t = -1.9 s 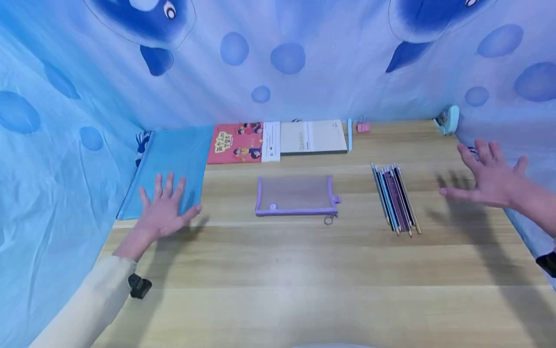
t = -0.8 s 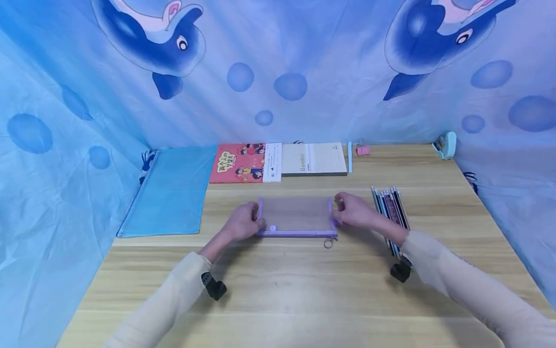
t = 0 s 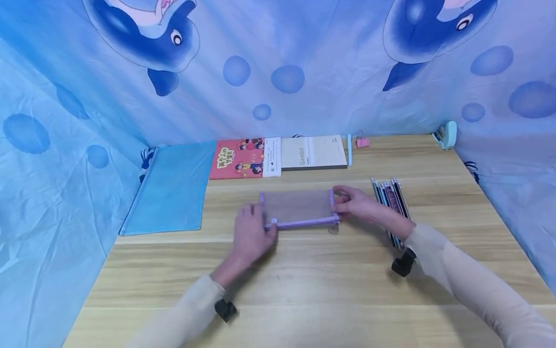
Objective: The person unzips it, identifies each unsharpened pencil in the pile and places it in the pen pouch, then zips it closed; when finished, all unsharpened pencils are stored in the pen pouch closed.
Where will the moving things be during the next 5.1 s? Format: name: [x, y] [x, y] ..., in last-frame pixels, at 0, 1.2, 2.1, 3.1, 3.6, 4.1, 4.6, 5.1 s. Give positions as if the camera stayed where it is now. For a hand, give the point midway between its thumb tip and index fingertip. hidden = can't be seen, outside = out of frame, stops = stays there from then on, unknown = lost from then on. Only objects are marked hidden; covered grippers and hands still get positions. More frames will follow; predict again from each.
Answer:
left hand: [269, 217] [326, 224] [328, 222] [305, 224] [278, 224] [262, 227] [300, 226] [301, 218]
right hand: [329, 200] [330, 201] [330, 205] [336, 202] [340, 199] [341, 198] [334, 198] [358, 188]

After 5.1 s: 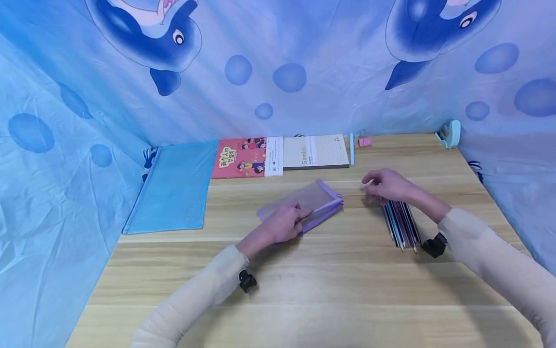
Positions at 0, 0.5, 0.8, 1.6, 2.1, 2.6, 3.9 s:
dark striped unsharpened pencil: hidden hidden hidden hidden [383, 214] [362, 200] [311, 205]
left hand: [303, 218] [297, 209] [295, 208] [296, 210] [296, 210] [297, 207] [303, 206]
right hand: [360, 187] [379, 196] [380, 196] [380, 198] [376, 199] [362, 181] [315, 198]

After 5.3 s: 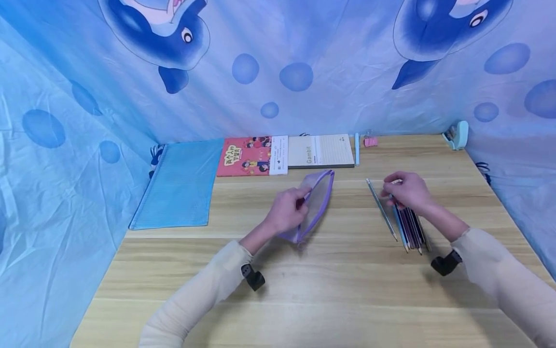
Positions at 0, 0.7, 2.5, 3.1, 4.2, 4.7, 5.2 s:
reddish unsharpened pencil: hidden hidden [398, 217] [382, 199] [326, 200] [321, 206] hidden
right hand: [382, 185] [396, 201] [393, 203] [381, 185] [331, 191] [322, 200] [321, 200]

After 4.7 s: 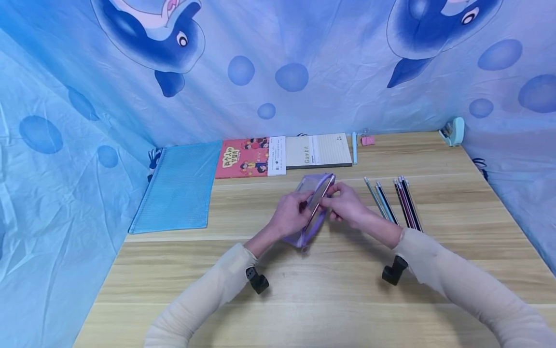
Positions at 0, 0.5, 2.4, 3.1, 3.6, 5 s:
dark striped unsharpened pencil: hidden hidden [403, 215] [401, 214] [390, 205] [324, 202]
right hand: [320, 199] [319, 199] [396, 199] [395, 206] [387, 192] [326, 198]

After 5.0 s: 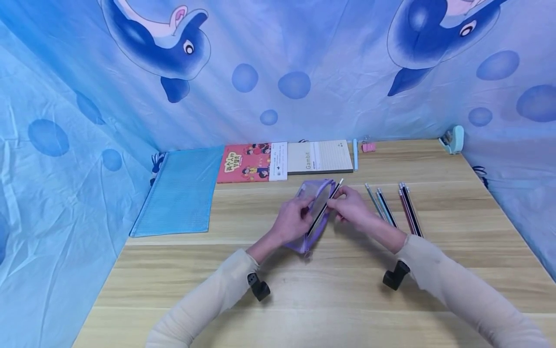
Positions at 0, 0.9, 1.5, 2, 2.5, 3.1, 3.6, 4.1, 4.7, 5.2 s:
right hand: [327, 202] [315, 207] [320, 204] [354, 191] [383, 187] [407, 204] stops

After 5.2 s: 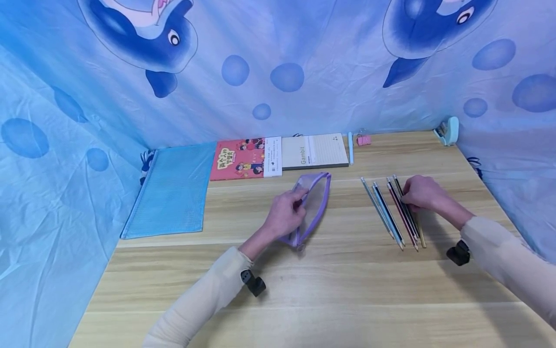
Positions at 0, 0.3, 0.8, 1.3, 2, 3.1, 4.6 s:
dark striped unsharpened pencil: [407, 208] [406, 207] [400, 196] [368, 190] [322, 191] hidden hidden
right hand: [403, 199] [402, 198] [395, 187] [368, 183] [324, 186] [310, 199] [414, 198]

